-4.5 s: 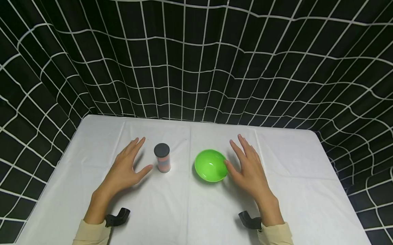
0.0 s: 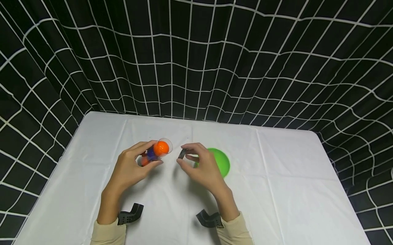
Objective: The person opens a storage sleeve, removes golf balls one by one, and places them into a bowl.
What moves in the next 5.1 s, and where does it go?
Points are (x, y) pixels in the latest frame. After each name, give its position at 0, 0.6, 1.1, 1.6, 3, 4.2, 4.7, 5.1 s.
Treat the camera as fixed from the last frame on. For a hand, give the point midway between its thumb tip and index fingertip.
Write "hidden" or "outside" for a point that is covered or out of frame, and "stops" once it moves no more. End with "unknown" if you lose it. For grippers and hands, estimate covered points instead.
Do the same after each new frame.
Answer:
clear plastic storage tube: (154, 152) (154, 152) (155, 152) (157, 153) (162, 151) (163, 152) (159, 150) (157, 149)
round black cap: (182, 154) (171, 165) stops
orange golf ball: (161, 148) (161, 148) (163, 148) (164, 149) (179, 153) (212, 153) (214, 158) (212, 163)
blue golf ball: (152, 154) (152, 154) (153, 154) (153, 155) (164, 152) (160, 153) (156, 152) (154, 151)
orange golf ball: (145, 160) (145, 160) (146, 160) (145, 160) (150, 149) (150, 158) hidden hidden
right hand: (190, 153) (180, 161) (182, 164) (181, 160) (190, 152) (218, 152) (220, 156) (218, 156)

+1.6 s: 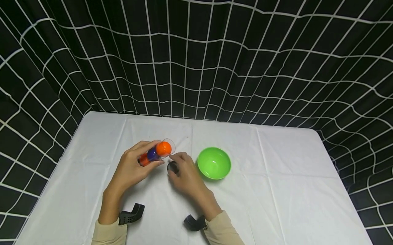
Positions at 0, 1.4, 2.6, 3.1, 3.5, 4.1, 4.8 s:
clear plastic storage tube: (156, 153) (161, 151) (162, 151) (158, 150) (156, 149) (162, 150) (167, 154)
orange golf ball: (163, 149) (178, 152) (211, 152) (213, 157) (211, 163) stops
blue golf ball: (153, 154) (164, 151) (159, 153) (156, 151) (154, 151) (159, 152) (163, 154)
orange golf ball: (144, 160) (150, 149) (149, 157) hidden hidden hidden hidden
right hand: (181, 160) (189, 151) (217, 151) (219, 156) (218, 155) (214, 153) (201, 154)

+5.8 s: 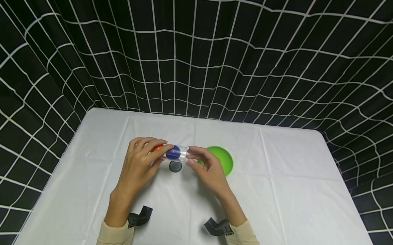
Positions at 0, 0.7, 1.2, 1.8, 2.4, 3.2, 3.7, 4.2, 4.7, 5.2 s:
blue golf ball: (173, 152) (190, 156) (204, 152) (208, 156) (209, 160) (209, 168) stops
orange golf ball: (158, 149) (175, 153) hidden hidden hidden (155, 157) (154, 150) (155, 150) (155, 151) (160, 151)
right hand: (198, 153) (200, 152) (213, 149) (214, 152) (214, 157) (218, 154) (215, 154) (210, 153) (204, 153) (199, 153)

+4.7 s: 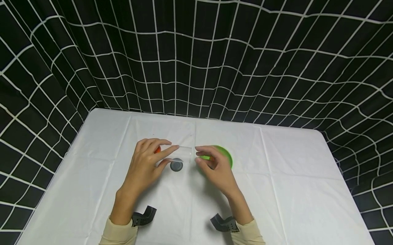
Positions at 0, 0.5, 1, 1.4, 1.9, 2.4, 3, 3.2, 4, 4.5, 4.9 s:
orange golf ball: (157, 150) (161, 150) (183, 155) (192, 156) (204, 151) (211, 151) (211, 153) (211, 153) (211, 153) (210, 156) (210, 156)
right hand: (205, 152) (200, 152) (199, 153) (202, 152) (213, 150) (217, 149) (216, 151) (217, 151) (217, 151) (219, 149) (222, 149)

